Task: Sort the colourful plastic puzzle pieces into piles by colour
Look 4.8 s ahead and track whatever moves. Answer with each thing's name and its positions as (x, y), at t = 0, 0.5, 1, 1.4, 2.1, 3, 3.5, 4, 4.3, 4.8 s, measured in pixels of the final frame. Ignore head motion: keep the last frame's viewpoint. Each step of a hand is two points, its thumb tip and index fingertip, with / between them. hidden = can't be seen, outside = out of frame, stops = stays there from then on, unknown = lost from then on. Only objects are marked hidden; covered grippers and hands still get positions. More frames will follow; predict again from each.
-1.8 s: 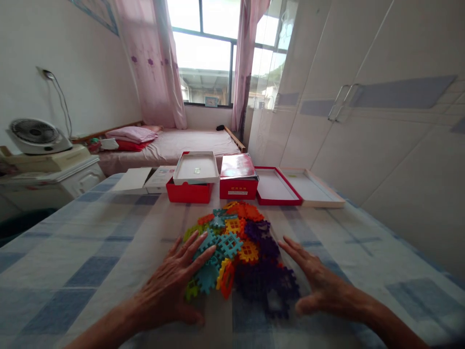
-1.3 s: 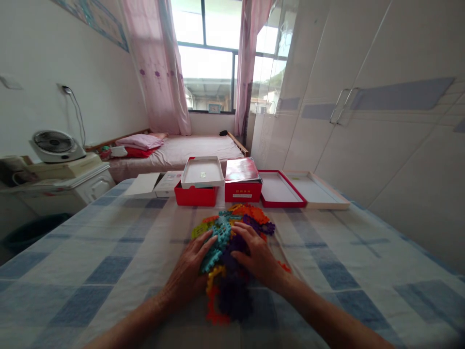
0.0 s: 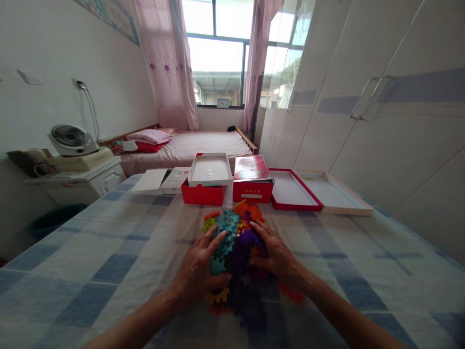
orange square puzzle piece: (292, 291) (292, 291) (292, 291) (292, 291) (297, 287) (274, 233) (266, 224) (271, 220) (268, 219) (323, 232)
left hand: (223, 273)/(224, 234) (231, 257)/(230, 217) (230, 222)/(224, 208) (222, 215)/(224, 216) (202, 217)/(206, 217) (205, 218)/(208, 218) stops
right hand: (254, 261)/(251, 224) (261, 257)/(256, 211) (246, 220)/(248, 203) (253, 226)/(248, 215) (290, 296)/(287, 266) (275, 236)/(275, 230) (263, 227)/(261, 218) (272, 220)/(272, 217) (269, 225)/(269, 218) (321, 220)/(324, 214)

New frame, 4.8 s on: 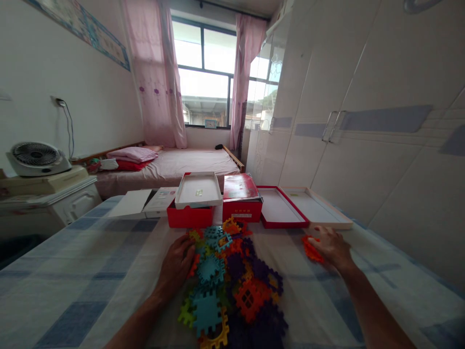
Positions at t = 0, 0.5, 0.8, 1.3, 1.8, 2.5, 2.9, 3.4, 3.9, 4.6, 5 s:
orange toothed puzzle piece: hidden (240, 225) (245, 222) (243, 234) (248, 226) (295, 243) (295, 243) (295, 243) (295, 243) hidden hidden
orange toothed puzzle piece: hidden hidden hidden hidden hidden hidden (226, 232) (249, 242) (241, 248) (252, 252) (254, 252)
right hand: (309, 237)/(311, 230) (237, 225)/(237, 225) (250, 222)/(250, 220) (241, 240)/(244, 239) (254, 230)/(254, 227) (257, 231)/(252, 229) (228, 234)/(226, 232) (251, 240)/(249, 241) (240, 251)/(244, 250) (252, 267)/(250, 255) (250, 261)/(252, 256)

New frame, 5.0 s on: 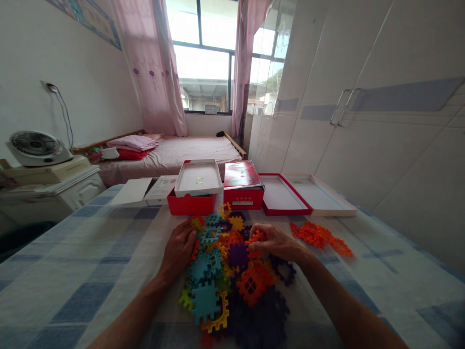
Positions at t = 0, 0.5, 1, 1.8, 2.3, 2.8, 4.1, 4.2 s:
orange toothed puzzle piece: (255, 238) (254, 237) (311, 228) (309, 237) hidden hidden hidden hidden
orange window puzzle piece: (252, 284) (252, 284) (252, 284) (249, 281) (259, 278) (256, 280) (326, 253) (326, 253)
left hand: (195, 230)/(198, 229) (195, 230)/(198, 230) (195, 230)/(197, 229) (195, 230)/(198, 229) (194, 230)/(198, 230) (187, 227)/(192, 220) outside outside
right hand: (251, 247)/(253, 242) (252, 230)/(249, 229) (308, 215)/(306, 216) (251, 278)/(252, 271) (265, 278)/(258, 270) (263, 281)/(257, 272) (254, 290)/(251, 274) (254, 289)/(251, 272)

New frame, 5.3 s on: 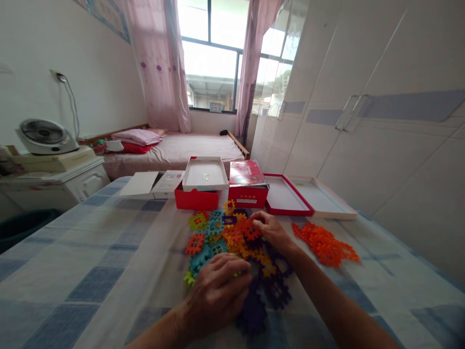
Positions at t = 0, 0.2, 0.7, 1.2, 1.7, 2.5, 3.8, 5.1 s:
bunch of orange puzzle pieces: (249, 230) (248, 227) (250, 228) (236, 239) (267, 228) (329, 258) (329, 258) hidden
left hand: (245, 289)/(256, 285) (218, 261)/(229, 253) (200, 228)/(206, 227) (208, 235)/(213, 232) (206, 234)/(212, 233) (194, 228)/(197, 227) (195, 228)/(198, 226) (199, 231)/(199, 225)
right hand: (255, 221)/(251, 220) (247, 228)/(249, 223) (249, 222)/(248, 227) (237, 241)/(235, 239) (269, 223)/(268, 215) (256, 225)/(246, 211) (247, 222)/(245, 210) (217, 210)/(208, 211)

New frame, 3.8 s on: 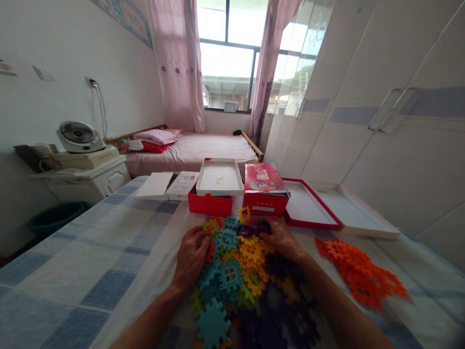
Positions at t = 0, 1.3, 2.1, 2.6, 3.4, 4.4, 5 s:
orange toothed puzzle piece: (217, 223) (222, 221) (221, 218) (319, 244) (339, 268) hidden hidden
orange lattice puzzle piece: (210, 252) hidden hidden hidden (204, 258) (308, 246) (336, 261)
left hand: (208, 236)/(210, 233) (211, 239)/(211, 231) (209, 240)/(208, 240) (211, 237)/(211, 236) (200, 244)/(207, 241) (219, 259)/(226, 250) (220, 259)/(227, 246)
right hand: (262, 232)/(260, 218) (230, 218)/(222, 218) (228, 214)/(226, 211) (325, 240)/(316, 236) (239, 287)/(227, 277) (302, 248)/(304, 237) (292, 263)/(287, 251)

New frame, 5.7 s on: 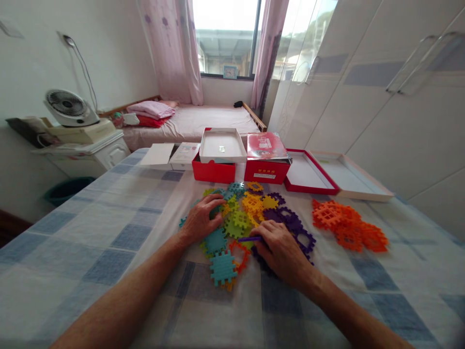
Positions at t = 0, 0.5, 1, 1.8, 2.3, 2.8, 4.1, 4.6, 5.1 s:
purple frame puzzle piece: (250, 238) (248, 267) hidden hidden hidden hidden hidden hidden hidden
orange frame puzzle piece: (238, 256) (238, 256) (233, 252) (232, 253) (277, 220) (331, 214) (338, 212) stops
purple toothed puzzle piece: hidden hidden hidden hidden hidden (275, 218) (278, 218) (289, 214) (292, 226)
right hand: (257, 240)/(251, 239) (257, 250)/(254, 250) (241, 271)/(242, 262) (240, 266)/(238, 250) (281, 215)/(274, 212) (335, 207)/(329, 198) (286, 210)/(279, 206) (294, 210)/(287, 210) (298, 224)/(291, 219)

